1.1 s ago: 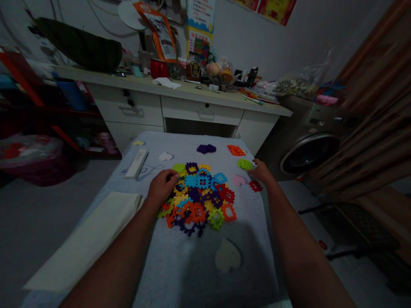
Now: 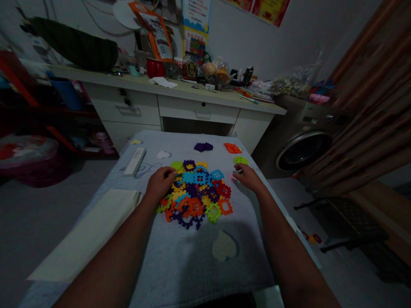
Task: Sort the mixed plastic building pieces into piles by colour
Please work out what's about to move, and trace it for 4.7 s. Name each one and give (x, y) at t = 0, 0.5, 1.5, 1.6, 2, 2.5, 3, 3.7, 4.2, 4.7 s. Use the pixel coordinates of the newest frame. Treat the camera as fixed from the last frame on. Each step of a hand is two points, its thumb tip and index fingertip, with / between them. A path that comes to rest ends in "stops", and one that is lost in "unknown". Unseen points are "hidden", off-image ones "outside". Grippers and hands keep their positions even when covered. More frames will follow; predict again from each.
light blue plastic piece: (217, 175) (217, 174) (226, 176) (226, 177) (226, 177) (228, 176) (228, 177) (230, 175) (230, 174) (248, 175)
right hand: (234, 174)/(233, 168) (221, 178)/(217, 168) (229, 181)/(225, 175) (230, 181)/(225, 174) (230, 183)/(225, 174) (232, 183)/(227, 169) (231, 183)/(228, 168) (233, 182)/(228, 166) (233, 180)/(229, 166) (250, 180)/(247, 166)

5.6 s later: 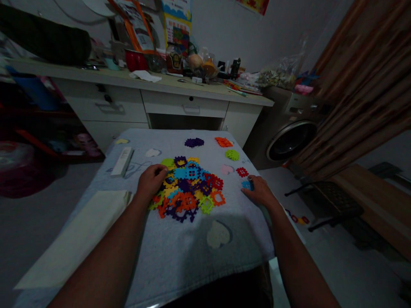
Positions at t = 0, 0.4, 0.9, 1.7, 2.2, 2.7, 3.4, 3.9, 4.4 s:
right hand: (244, 189)/(247, 178) (246, 190)/(247, 177) (246, 189)/(246, 176) (239, 172)/(243, 166) (243, 185)/(247, 173) (243, 184)/(245, 176) (223, 176)/(222, 168) (204, 182)/(205, 173) (205, 182)/(203, 173)

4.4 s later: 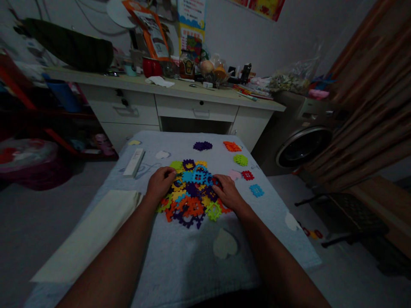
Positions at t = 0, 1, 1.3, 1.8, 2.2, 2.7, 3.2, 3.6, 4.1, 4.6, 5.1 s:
red square plastic piece: (216, 182) (228, 181) (230, 177) (253, 171) (253, 173) (247, 174) stops
red lattice plastic piece: (229, 194) (229, 194) (229, 194) (229, 194) (229, 194) (229, 194) (232, 197) (232, 197) (235, 186) (242, 176) (241, 175)
right hand: (213, 187)/(211, 177) (226, 184)/(223, 177) (234, 178)/(233, 172) (257, 173)/(259, 169) (252, 176)/(252, 173) (247, 175)/(245, 174) (232, 201)/(231, 192) (232, 197)/(233, 191) (235, 192)/(234, 183) (242, 177)/(245, 170) (237, 175)/(237, 173)

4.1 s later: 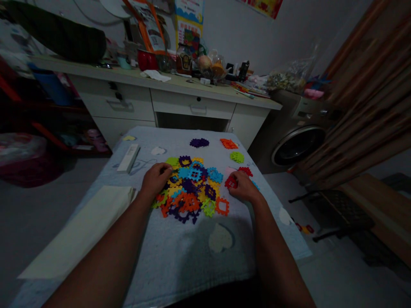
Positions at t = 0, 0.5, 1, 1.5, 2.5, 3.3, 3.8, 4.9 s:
red lattice plastic piece: (231, 181) (239, 172) stops
light blue plastic frame piece: (215, 175) (215, 175) (215, 175) (214, 175) (225, 172) (227, 175) (227, 176) (244, 180)
right hand: (231, 188)/(230, 180) (238, 173)/(241, 167) (233, 172)/(234, 169) (215, 182)/(212, 171) (227, 171)/(225, 167) (229, 174)/(228, 167) (225, 180)/(228, 169) (246, 184)/(244, 171)

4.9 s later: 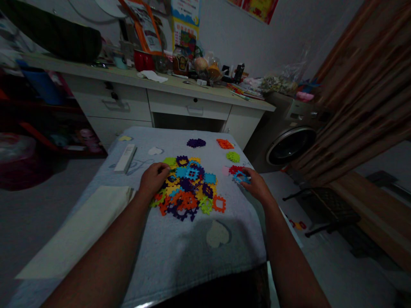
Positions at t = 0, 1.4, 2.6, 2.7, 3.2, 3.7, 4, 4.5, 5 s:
light blue plastic frame piece: (240, 178) (249, 185) stops
light blue square plastic piece: (210, 178) (210, 178) (210, 179) (210, 178) (220, 175) (219, 176) (230, 171) (246, 177) (243, 184)
right hand: (241, 183)/(240, 170) (247, 189)/(252, 179) (212, 186)/(208, 177) (212, 186)/(209, 178) (222, 174)/(222, 167) (218, 182)/(218, 172) (230, 176)/(230, 165) (245, 180)/(247, 171) (241, 189)/(244, 184)

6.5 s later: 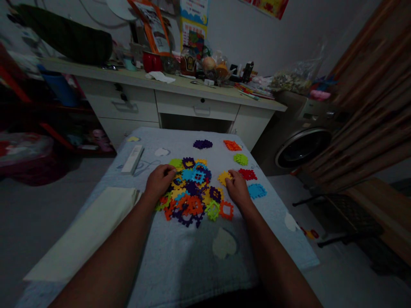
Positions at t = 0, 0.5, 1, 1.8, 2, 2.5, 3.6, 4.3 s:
yellow plastic piece: (225, 178) (224, 178) (223, 176) (225, 156) (228, 151) (238, 144) (263, 194) (265, 208)
right hand: (227, 179)/(226, 172) (223, 183)/(226, 173) (223, 181)/(225, 172) (225, 160)/(226, 152) (227, 155)/(229, 148) (237, 149)/(240, 144) (260, 200)/(263, 188) (262, 213)/(266, 202)

